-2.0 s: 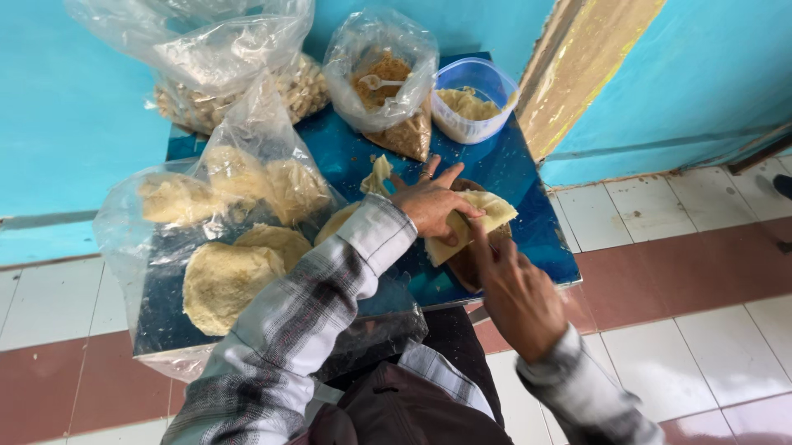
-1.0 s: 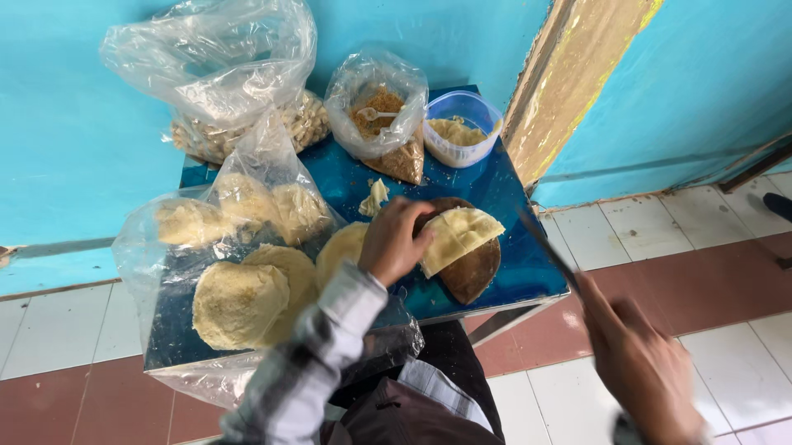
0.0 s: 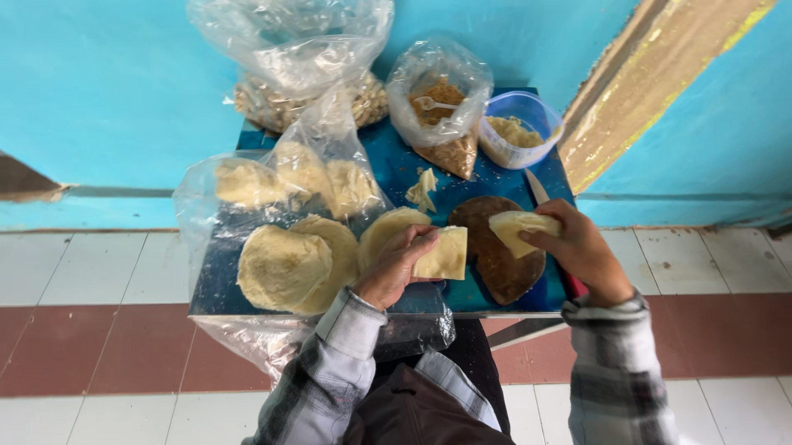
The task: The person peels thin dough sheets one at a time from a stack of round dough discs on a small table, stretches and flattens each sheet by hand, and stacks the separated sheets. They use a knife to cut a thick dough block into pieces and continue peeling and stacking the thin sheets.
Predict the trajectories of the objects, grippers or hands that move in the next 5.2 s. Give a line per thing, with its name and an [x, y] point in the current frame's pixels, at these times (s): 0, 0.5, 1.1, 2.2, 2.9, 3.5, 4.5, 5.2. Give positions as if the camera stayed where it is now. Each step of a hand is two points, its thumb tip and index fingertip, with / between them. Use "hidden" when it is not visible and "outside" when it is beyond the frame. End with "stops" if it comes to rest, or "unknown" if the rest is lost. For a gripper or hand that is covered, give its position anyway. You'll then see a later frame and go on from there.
red-handled knife: [546, 205] [546, 205] [546, 205] [546, 205] [546, 205] [558, 221] [535, 239] [524, 238]
cut wedge of layered dough: [443, 253] [432, 289] [286, 244] [380, 243] stops
cut wedge of layered dough: [521, 231] [436, 264] [278, 225] hidden hidden hidden hidden hidden
thick block of layered dough: [387, 237] [387, 237] [385, 250] [506, 255] [497, 236] [498, 236] [496, 243] [494, 247]
left hand: [430, 235]/[439, 232] [419, 247]/[440, 251] [280, 245]/[276, 217] [485, 264]/[467, 211] [488, 245]/[471, 211] [475, 254]/[473, 226] [492, 253]/[518, 231] [491, 256]/[512, 228]
right hand: [521, 234]/[531, 216] [437, 281]/[433, 257] [380, 236]/[384, 202] [507, 259]/[498, 225] [519, 213]/[537, 190] [576, 274]/[580, 239] [556, 286]/[537, 244] [556, 286]/[534, 242]

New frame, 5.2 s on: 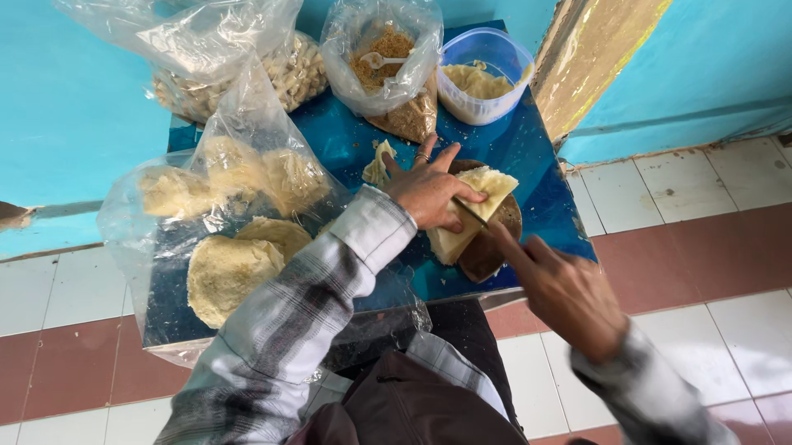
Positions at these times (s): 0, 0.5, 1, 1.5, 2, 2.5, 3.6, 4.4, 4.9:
red-handled knife: [483, 222] [524, 259] [535, 184] [521, 209] stops
cut wedge of layered dough: [327, 229] [327, 229] [327, 229] [327, 229] [327, 229] [327, 229] [355, 263] hidden hidden
thick block of layered dough: [463, 225] [461, 224] [459, 220] [428, 226] [403, 249] [422, 256] [338, 243] [346, 266] [471, 246]
cut wedge of layered dough: hidden [492, 187] [487, 190] [472, 195] [483, 198] [465, 232] [341, 223] hidden hidden
stack of round dough sheets: [234, 279] [234, 279] [234, 279] [234, 279] [234, 279] [234, 279] [234, 279] [231, 276] [246, 252]
left hand: [460, 236]/[482, 200] [459, 234]/[483, 203] [449, 228]/[418, 218] [431, 237]/[416, 228] [391, 240]/[393, 237] [393, 218]/[419, 227] [337, 256]/[312, 236] [275, 324]/[239, 291] [204, 278]/[208, 273]
right hand: [532, 265]/[502, 220] [593, 316]/[560, 271] [546, 226]/[541, 193] [479, 194]/[485, 166] [487, 194]/[495, 177] [468, 234]/[465, 209] [337, 244]/[331, 212] [354, 286]/[340, 236] [487, 261]/[482, 229]

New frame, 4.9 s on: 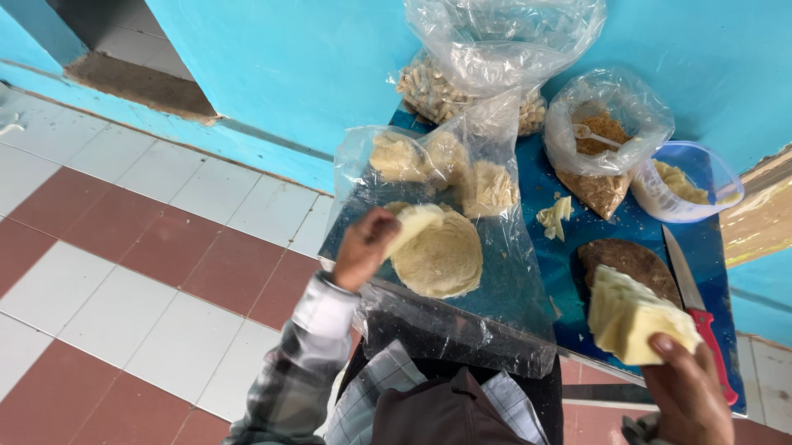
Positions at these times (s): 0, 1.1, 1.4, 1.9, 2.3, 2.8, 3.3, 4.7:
thick block of layered dough: [637, 319] [666, 344] [668, 346] [670, 351] [658, 358] [684, 368] [709, 375] [431, 271]
stack of round dough sheets: [415, 226] [432, 248] [439, 220] [441, 256] [440, 252] [455, 259] [584, 259] [578, 259]
clear plastic bag of dough wedges: [442, 198] [442, 198] [442, 198] [442, 198] [442, 198] [442, 198] [442, 198] [414, 227]
left hand: [399, 228]/[400, 226] [443, 292]/[436, 288] [421, 221]/[421, 225] [418, 227]/[410, 221] [427, 234]/[415, 201] [458, 249]/[452, 227] [554, 259]/[528, 224] [447, 332]/[449, 329]
right hand: [659, 337]/[649, 310] [680, 356]/[684, 334] [678, 359]/[685, 337] [669, 385]/[691, 354] [674, 376]/[671, 344] [709, 392]/[701, 359] [733, 398]/[720, 358] [442, 295]/[434, 273]

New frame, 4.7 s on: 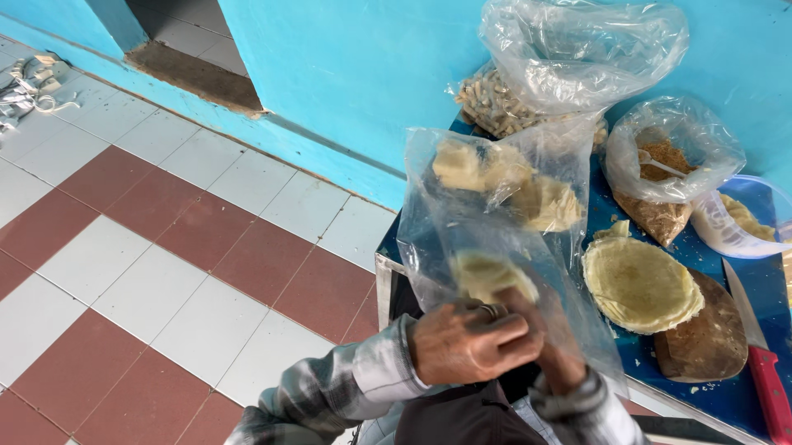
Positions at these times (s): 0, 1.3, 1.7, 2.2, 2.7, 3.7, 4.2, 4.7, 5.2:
thick block of layered dough: [493, 279] [463, 162] [470, 145] [452, 146] stops
stack of round dough sheets: [640, 284] [640, 284] [640, 284] [640, 284] [640, 284] [631, 273] [542, 272] stops
clear plastic bag of dough wedges: [501, 235] [512, 222] [506, 209] [503, 206] [490, 210] [481, 204] stops
left hand: [523, 340]/[527, 337] [475, 195]/[470, 169] [482, 171]/[506, 143] [545, 270]/[558, 236] [461, 226]/[463, 201] [602, 273]/[614, 271] [513, 296]/[521, 269] [528, 298]/[524, 270] [522, 296]/[520, 281]
right hand: [506, 305]/[496, 282] [455, 191]/[467, 169] [515, 228]/[515, 204] [462, 347]/[452, 322] [503, 325]/[514, 287] [627, 295]/[630, 287] [536, 306]/[535, 296] [539, 299]/[540, 287] [536, 292]/[540, 275]

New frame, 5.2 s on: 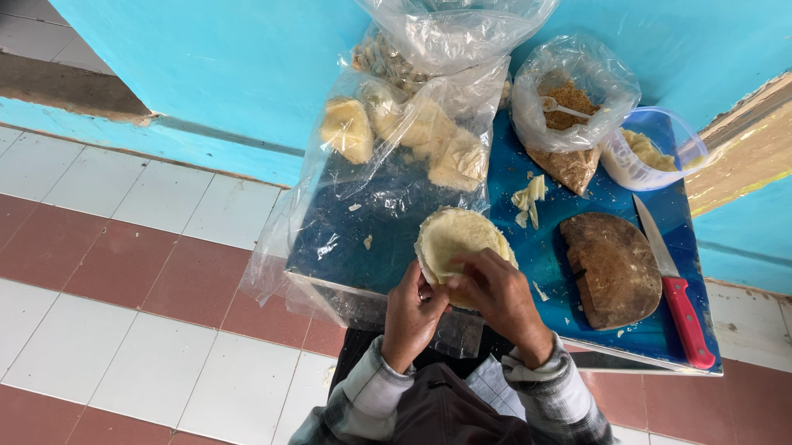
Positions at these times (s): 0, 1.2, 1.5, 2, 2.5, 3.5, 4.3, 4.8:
thin round dough sheet: hidden [443, 240] [456, 253] [477, 254] [513, 254] [620, 253] [614, 266] [614, 266]
left hand: [446, 284]/[442, 269] [435, 255]/[422, 237] [428, 254]/[426, 242] [425, 250]/[425, 248] [416, 252]/[415, 247] [424, 253]/[424, 244] [422, 266]/[423, 260] [422, 266]/[425, 260]
right hand: [457, 279]/[459, 259] [443, 255]/[450, 242] [464, 237]/[466, 231] [477, 231]/[480, 232] [542, 234]/[541, 239] [598, 281]/[606, 272] [449, 290]/[457, 276] [447, 283]/[449, 269]

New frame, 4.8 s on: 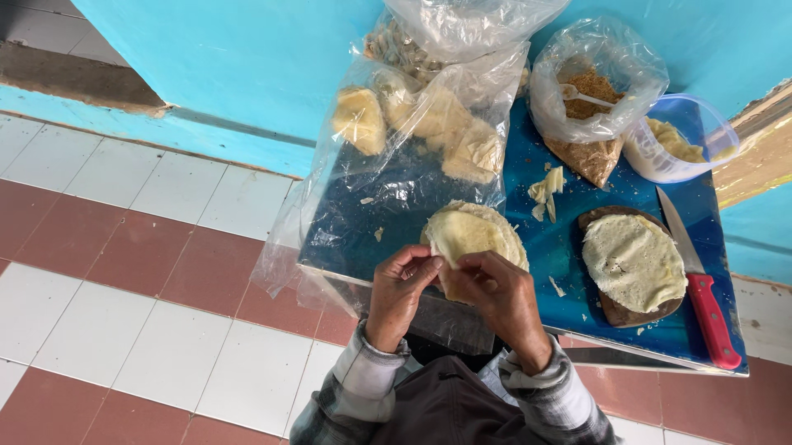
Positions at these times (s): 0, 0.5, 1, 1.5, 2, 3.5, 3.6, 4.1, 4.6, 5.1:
thin round dough sheet: [462, 245] [472, 250] [514, 257] [551, 257] [755, 231] [633, 260] stops
few stuck-together dough sheets: hidden [447, 247] [472, 255] [469, 249] [443, 261] [468, 269] [473, 270] [480, 256] [470, 253] [483, 255]
left hand: [435, 261]/[438, 255] [451, 252]/[451, 238] [463, 260]/[465, 248] [438, 253]/[437, 239] [428, 237]/[429, 221] [461, 247]/[464, 227] [472, 250]/[474, 225] [448, 253]/[459, 240] [465, 277]/[466, 264] [472, 277]/[469, 266]
right hand: [461, 278]/[463, 264] [482, 262]/[479, 258] [527, 241]/[530, 240] [581, 242]/[571, 235] [784, 198]/[779, 198] [674, 260]/[686, 252] [672, 256]/[681, 252] [520, 272]/[519, 261] [467, 270]/[473, 265] [488, 276]/[478, 277]

